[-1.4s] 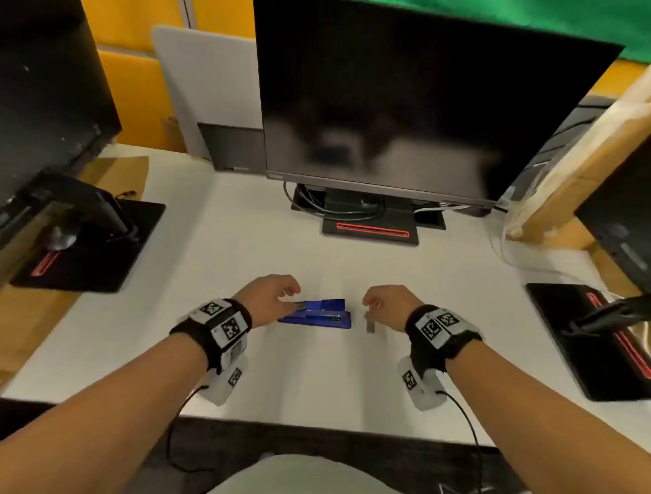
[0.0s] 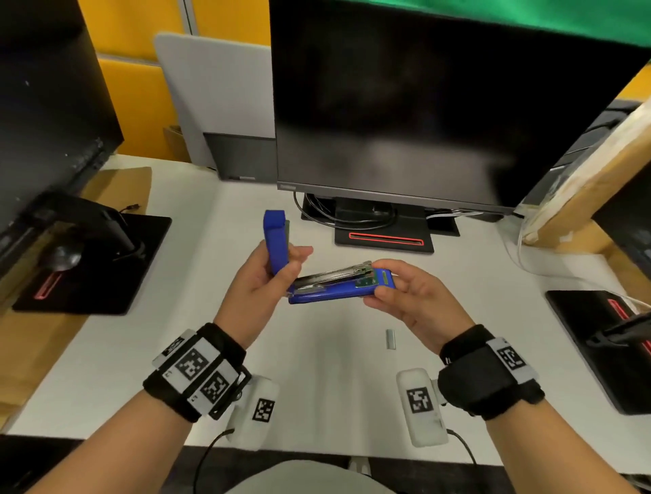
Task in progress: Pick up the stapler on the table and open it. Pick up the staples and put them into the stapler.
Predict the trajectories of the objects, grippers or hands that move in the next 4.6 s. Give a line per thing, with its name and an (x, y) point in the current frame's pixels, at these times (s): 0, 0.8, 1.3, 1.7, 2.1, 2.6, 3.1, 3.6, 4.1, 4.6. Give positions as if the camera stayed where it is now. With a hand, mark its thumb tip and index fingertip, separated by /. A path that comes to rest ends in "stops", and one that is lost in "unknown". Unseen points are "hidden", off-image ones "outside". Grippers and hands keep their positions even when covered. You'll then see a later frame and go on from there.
blue stapler: (323, 285) (339, 286) (338, 276) (341, 269) (344, 277) (347, 268) (357, 306) (366, 307) (342, 325) (338, 326)
left hand: (294, 261)/(303, 251) (246, 275)/(245, 259) (281, 279)/(289, 260) (290, 267)/(294, 252) (311, 267)/(311, 260) (313, 264)/(312, 244) (341, 285)/(353, 284) (382, 292)/(395, 297) (368, 267)/(380, 311) (363, 272)/(367, 314)
right hand: (377, 289)/(369, 267) (405, 280)/(397, 258) (424, 281)/(406, 249) (433, 281)/(414, 247) (406, 283)/(400, 257) (413, 272)/(408, 245) (434, 279)/(414, 249) (417, 257)/(400, 227) (391, 258)/(376, 236) (381, 260)/(366, 234)

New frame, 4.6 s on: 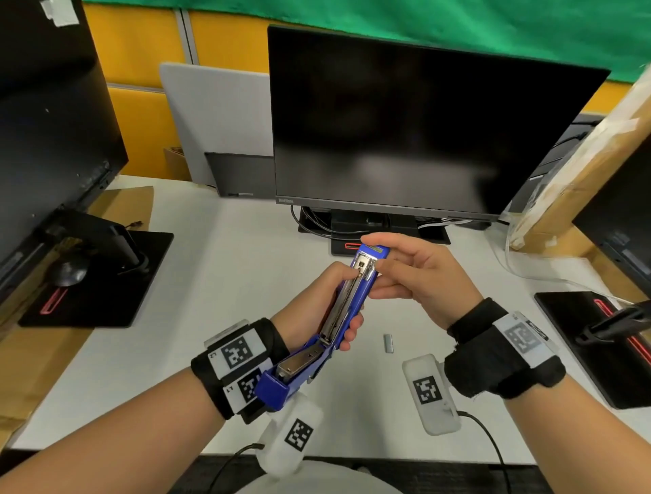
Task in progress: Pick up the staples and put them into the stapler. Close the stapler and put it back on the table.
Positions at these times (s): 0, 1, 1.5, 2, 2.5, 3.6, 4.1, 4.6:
blue stapler: (338, 324) (334, 319) (325, 317) (324, 317) (322, 330) (325, 330) (324, 326) (333, 306)
strip of metal staples: (389, 343) (389, 343) (379, 311) (370, 275) hidden (359, 280) (354, 292) hidden
left hand: (359, 273)/(364, 312) (350, 301)/(355, 320) (336, 308)/(341, 318) (331, 311)/(336, 317) (336, 316)/(341, 327) (338, 315)/(343, 326) (344, 315)/(342, 330) (294, 268)/(323, 283)
right hand: (375, 261)/(361, 238) (373, 267)/(363, 248) (379, 338)/(391, 329) (373, 262)/(367, 263) (341, 280)/(346, 277) (350, 278)/(350, 259) (368, 275)/(362, 267) (392, 301)/(385, 294)

